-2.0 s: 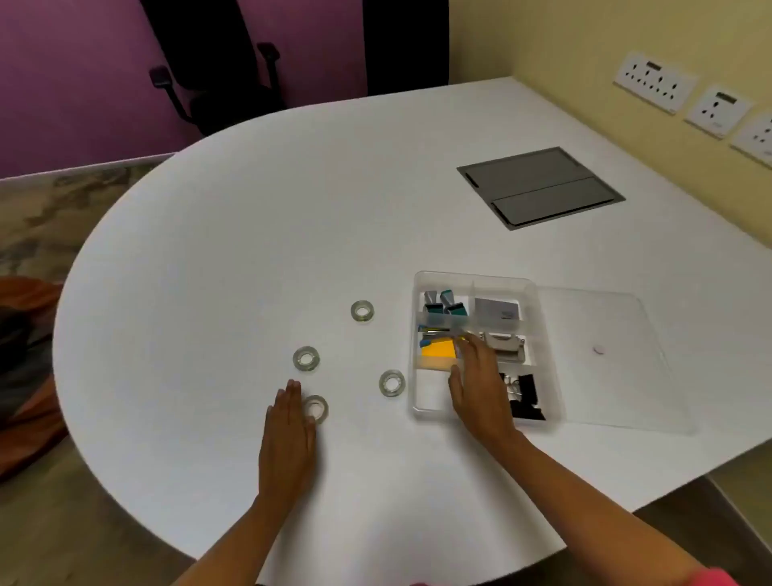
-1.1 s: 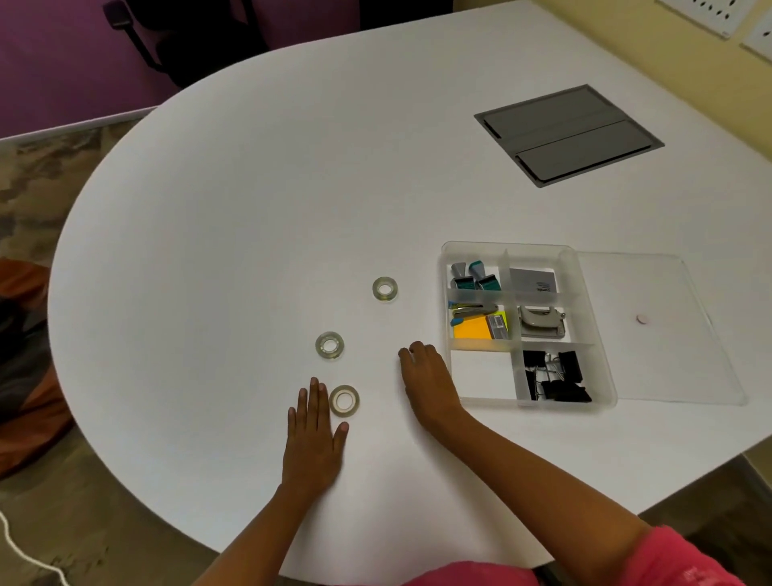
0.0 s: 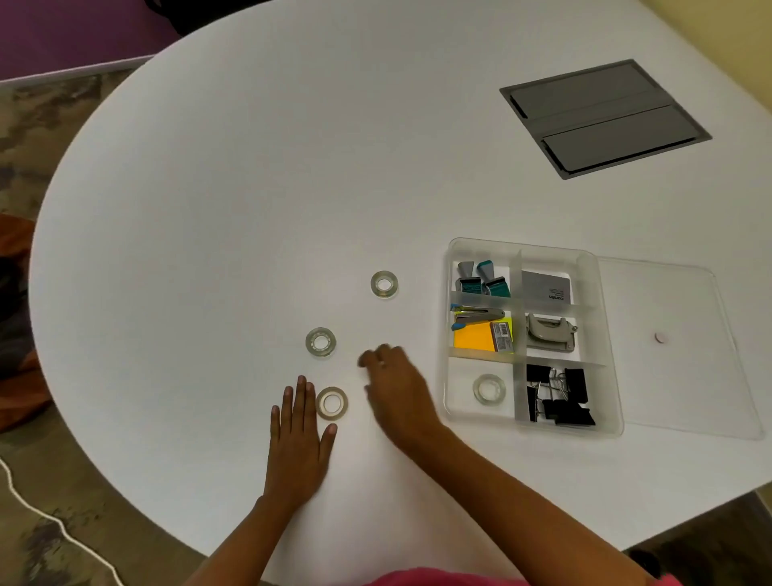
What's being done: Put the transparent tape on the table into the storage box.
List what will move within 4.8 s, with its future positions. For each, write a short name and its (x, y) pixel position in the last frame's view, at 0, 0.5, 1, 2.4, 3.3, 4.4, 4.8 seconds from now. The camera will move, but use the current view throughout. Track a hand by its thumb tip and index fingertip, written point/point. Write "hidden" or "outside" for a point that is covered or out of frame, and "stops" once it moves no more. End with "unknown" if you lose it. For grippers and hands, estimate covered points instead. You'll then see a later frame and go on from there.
beige-tinted tape roll: (332, 404) (326, 396) (465, 372) hidden (459, 388) stops
greenish transparent tape roll: (384, 284) (384, 284) (384, 284) (390, 289) (485, 372) stops
transparent tape roll: (321, 342) (321, 342) (321, 342) (321, 342) (321, 342) (342, 365) (470, 364)
left hand: (330, 422)/(307, 386) (319, 426)/(303, 385) (321, 427)/(304, 385) (314, 380)/(289, 350) stops
right hand: (378, 385)/(364, 356) (335, 414)/(328, 380) (452, 377)/(476, 365) (391, 296)/(389, 276) (495, 384)/(493, 361) (361, 398)/(351, 374) (464, 383)/(466, 368)

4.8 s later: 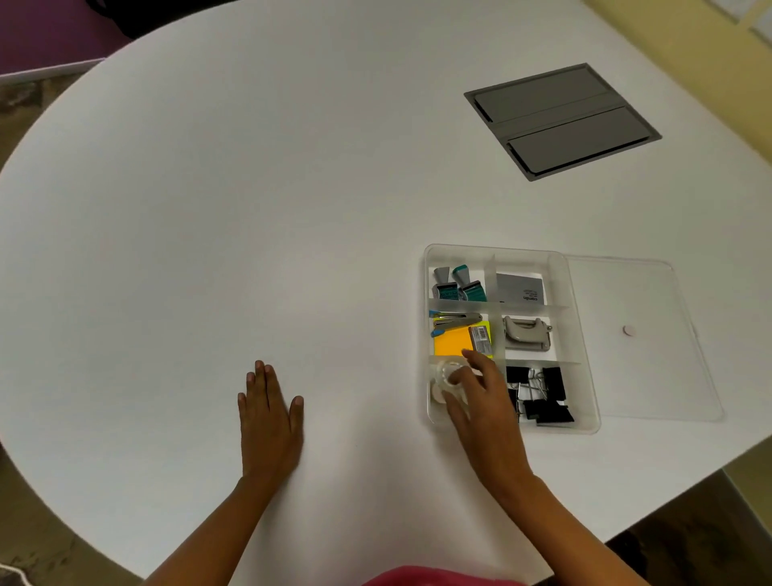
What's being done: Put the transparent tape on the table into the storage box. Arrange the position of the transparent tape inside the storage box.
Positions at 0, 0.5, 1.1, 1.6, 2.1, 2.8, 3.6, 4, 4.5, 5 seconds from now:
greenish transparent tape roll: (473, 377) (473, 377) (473, 377) (473, 377) (483, 383) (483, 391) (480, 403) hidden hidden hidden
transparent tape roll: (452, 373) (444, 392) (456, 399) (456, 399) (456, 399) (456, 399) (456, 399) (458, 399) (456, 405) (451, 404)
left hand: (294, 400)/(265, 370) (299, 405)/(271, 378) (393, 395)/(395, 382) (431, 389)/(424, 395) (431, 390)/(425, 400) (432, 390)/(428, 407) (431, 387)/(426, 415) (432, 387)/(426, 412) (433, 388)/(427, 414) (432, 388)/(424, 407)
right hand: (447, 392)/(449, 377) (459, 418)/(454, 411) (510, 416)/(496, 402) (493, 446)/(492, 433) (508, 426)/(501, 426) (506, 416)/(503, 403) (501, 439)/(490, 416) (471, 421)/(461, 403) (471, 411)/(464, 399) (462, 413)/(455, 400)

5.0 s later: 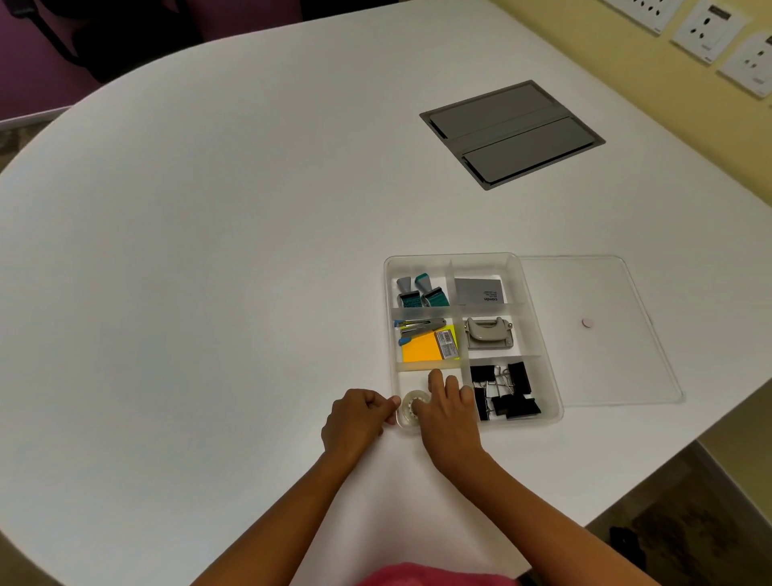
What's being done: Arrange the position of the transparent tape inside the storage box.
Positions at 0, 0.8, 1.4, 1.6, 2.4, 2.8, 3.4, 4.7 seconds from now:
greenish transparent tape roll: hidden hidden (463, 403) (460, 404) (450, 405) (445, 406) hidden hidden
right hand: (429, 415)/(422, 403) (433, 426)/(429, 417) (411, 392)/(404, 383) (417, 390)/(412, 388) (422, 395)/(412, 384) (452, 392)/(443, 379) (426, 401)/(415, 378) (432, 405)/(416, 386)

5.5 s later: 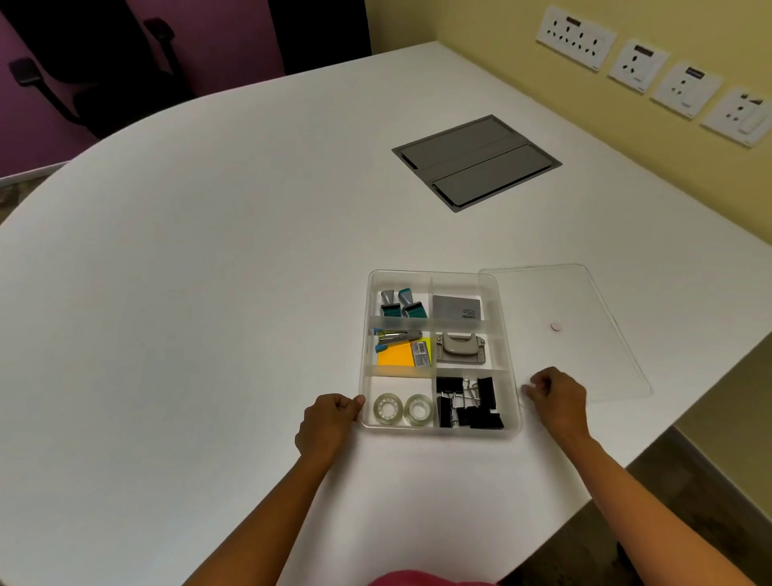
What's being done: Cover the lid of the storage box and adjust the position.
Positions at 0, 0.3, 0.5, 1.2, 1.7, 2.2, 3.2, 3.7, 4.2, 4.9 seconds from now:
clear lid with red dot: (557, 329) (560, 329) (563, 331) (558, 269) (446, 238) (442, 341) (437, 345) (436, 345) (437, 344) (435, 351)
left hand: (360, 393)/(357, 417) (358, 394)/(356, 420) (359, 394)/(357, 419) (359, 395)/(357, 421) (342, 403)/(353, 403) (347, 399)/(358, 416) (366, 396)/(356, 424) (364, 413)/(364, 425) (372, 398)/(361, 406) (378, 276)/(370, 287)
right hand: (529, 393)/(535, 389) (534, 401)/(524, 402) (528, 400)/(530, 405) (603, 323)/(602, 322) (545, 351)/(540, 354) (529, 422)/(525, 418) (520, 414)/(517, 415) (516, 422)/(515, 428) (516, 417)/(515, 424) (487, 290)/(496, 303)

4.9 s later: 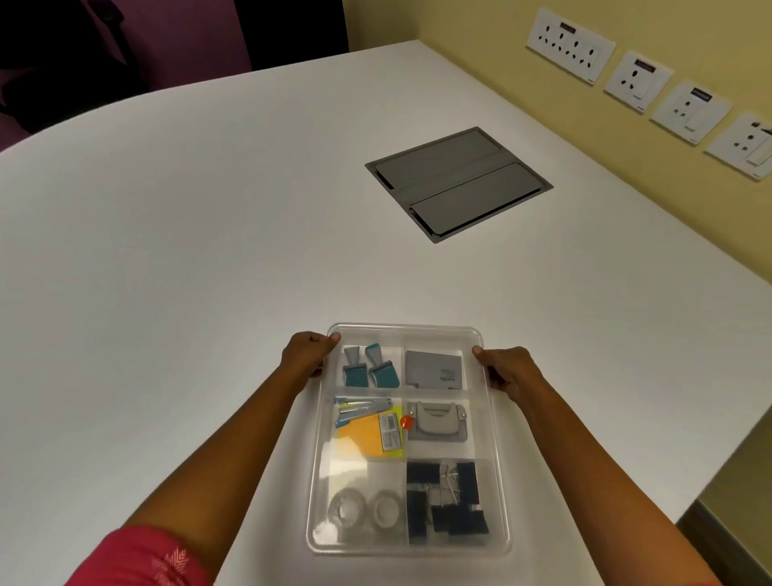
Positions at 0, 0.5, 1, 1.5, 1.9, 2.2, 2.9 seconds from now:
left hand: (338, 333)/(330, 343) (338, 322)/(325, 335) (339, 320)/(323, 332) (333, 354)/(321, 360) (309, 482)/(305, 489) (300, 501)/(310, 515) (353, 431)/(321, 384)
right hand: (470, 351)/(479, 365) (464, 342)/(472, 349) (462, 325)/(473, 335) (474, 353)/(477, 364) (482, 494)/(484, 497) (481, 518)/(481, 528) (449, 430)/(484, 394)

